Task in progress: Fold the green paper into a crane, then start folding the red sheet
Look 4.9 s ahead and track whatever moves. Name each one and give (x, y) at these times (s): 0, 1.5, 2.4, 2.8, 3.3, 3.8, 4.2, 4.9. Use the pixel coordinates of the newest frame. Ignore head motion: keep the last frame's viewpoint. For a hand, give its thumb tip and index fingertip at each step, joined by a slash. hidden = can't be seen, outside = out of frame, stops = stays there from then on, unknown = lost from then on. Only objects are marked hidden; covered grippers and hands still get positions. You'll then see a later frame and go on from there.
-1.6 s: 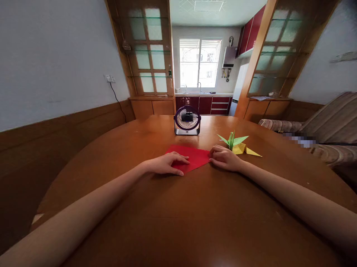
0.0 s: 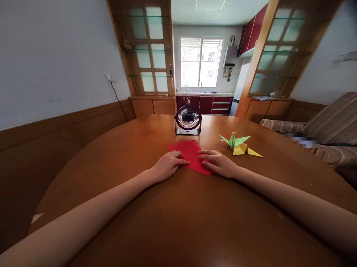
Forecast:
red paper sheet: (191, 156) (196, 172) (195, 171) (195, 170) (193, 175) stops
left hand: (183, 162)/(190, 165) (180, 165)/(192, 167) (184, 170)/(192, 167) (186, 175)/(194, 168) (186, 177)/(194, 168) (183, 177)/(190, 169) stops
right hand: (203, 163)/(196, 160) (209, 156)/(206, 152) (208, 158)/(207, 150) (209, 159)/(204, 144) (205, 171)/(198, 169) (205, 175)/(197, 171) (205, 175)/(194, 171) (204, 175)/(193, 172)

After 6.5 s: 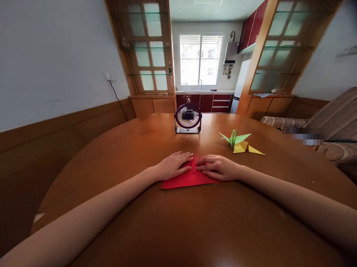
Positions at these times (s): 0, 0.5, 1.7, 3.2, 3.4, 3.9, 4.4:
left hand: (191, 169)/(194, 161) (191, 169)/(195, 160) (185, 162)/(192, 158) (171, 172)/(182, 151) (169, 173)/(179, 151) (165, 177)/(178, 150) (187, 161)/(191, 150)

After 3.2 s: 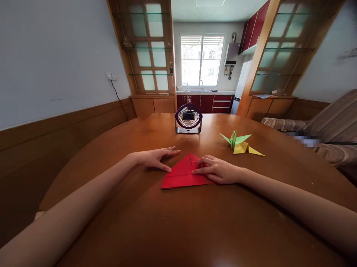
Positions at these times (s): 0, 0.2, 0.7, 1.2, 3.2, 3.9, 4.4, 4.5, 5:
red paper sheet: (189, 172) (189, 172) (189, 172) (188, 173) (194, 173) (197, 171) (195, 171) stops
left hand: (171, 171)/(182, 151) (169, 173)/(179, 151) (165, 176)/(178, 150) (187, 161)/(191, 150) (191, 174)/(197, 163) (194, 191)/(197, 172) (186, 179)/(193, 176) (185, 175)/(185, 178) (180, 176)/(171, 172)
right hand: (205, 175)/(192, 175) (205, 175)/(192, 175) (206, 175)/(193, 175) (205, 175)/(191, 175) (218, 168)/(222, 172) (209, 188)/(208, 176) (211, 175)/(211, 177) (211, 171)/(214, 175) (211, 169)/(220, 168)

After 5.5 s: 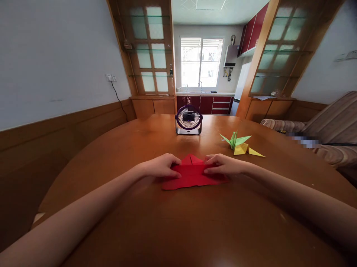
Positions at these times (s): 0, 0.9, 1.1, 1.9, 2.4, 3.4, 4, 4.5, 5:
red paper sheet: (194, 173) (192, 174) (192, 174) (193, 173) (194, 173) (193, 173) (193, 172) (192, 172) (194, 159)
left hand: (183, 177)/(176, 176) (190, 171)/(183, 162) (193, 170)/(187, 160) (187, 165)/(181, 163) (190, 169)/(188, 162) (186, 168)/(187, 158) (185, 168)/(186, 158) (186, 167)/(184, 150) (185, 154)/(186, 142)
right hand: (204, 173)/(211, 177) (206, 172)/(195, 175) (207, 171)/(193, 171) (203, 168)/(197, 158) (203, 168)/(197, 159) (203, 168)/(197, 159) (203, 168)/(198, 160) (203, 168)/(199, 161) (207, 156)/(208, 157)

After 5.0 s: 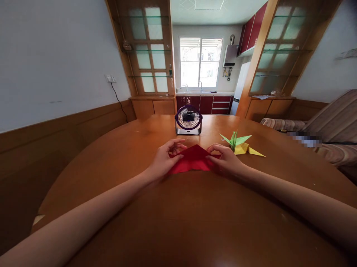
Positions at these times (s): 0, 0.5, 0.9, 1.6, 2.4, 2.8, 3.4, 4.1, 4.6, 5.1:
red paper sheet: (194, 159) (193, 162) (191, 164) (192, 163) (189, 161) (189, 161) (189, 160) (190, 161) (194, 165) (194, 168)
left hand: (184, 155)/(185, 142) (182, 163)/(187, 167) (178, 168)/(186, 170) (194, 177)/(200, 167) (212, 189)/(213, 171) (219, 188)/(214, 167) (214, 184)/(212, 167) (208, 179)/(210, 173) (197, 170)/(200, 168) (191, 165)/(189, 169)
right hand: (207, 156)/(208, 157) (208, 164)/(206, 165) (209, 169)/(203, 170) (211, 170)/(206, 170) (214, 163)/(214, 164) (216, 161)/(215, 162) (217, 166)/(216, 165) (213, 167)/(218, 165) (216, 165)/(214, 165) (212, 168)/(208, 169)

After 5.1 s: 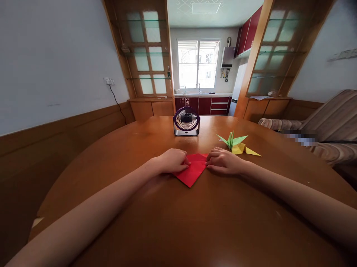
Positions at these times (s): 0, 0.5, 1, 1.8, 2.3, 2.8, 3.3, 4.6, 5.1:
red paper sheet: (191, 168) (192, 169) (191, 168) (188, 162) (188, 161) (188, 161) (187, 162) (194, 166) (194, 166)
left hand: (188, 166)/(186, 170) (188, 177)/(194, 173) (188, 178)/(186, 177) (182, 180)/(183, 179) (180, 170)/(177, 173) (179, 170)/(176, 173) (185, 177)/(180, 168) (175, 166)/(175, 157) (176, 166)/(175, 160)
right hand: (209, 168)/(205, 169) (206, 162)/(201, 156) (201, 182)/(195, 181) (199, 173)/(194, 172) (201, 175)/(191, 174) (201, 177)/(187, 175) (200, 178)/(186, 176) (209, 158)/(202, 156) (211, 160)/(207, 144)

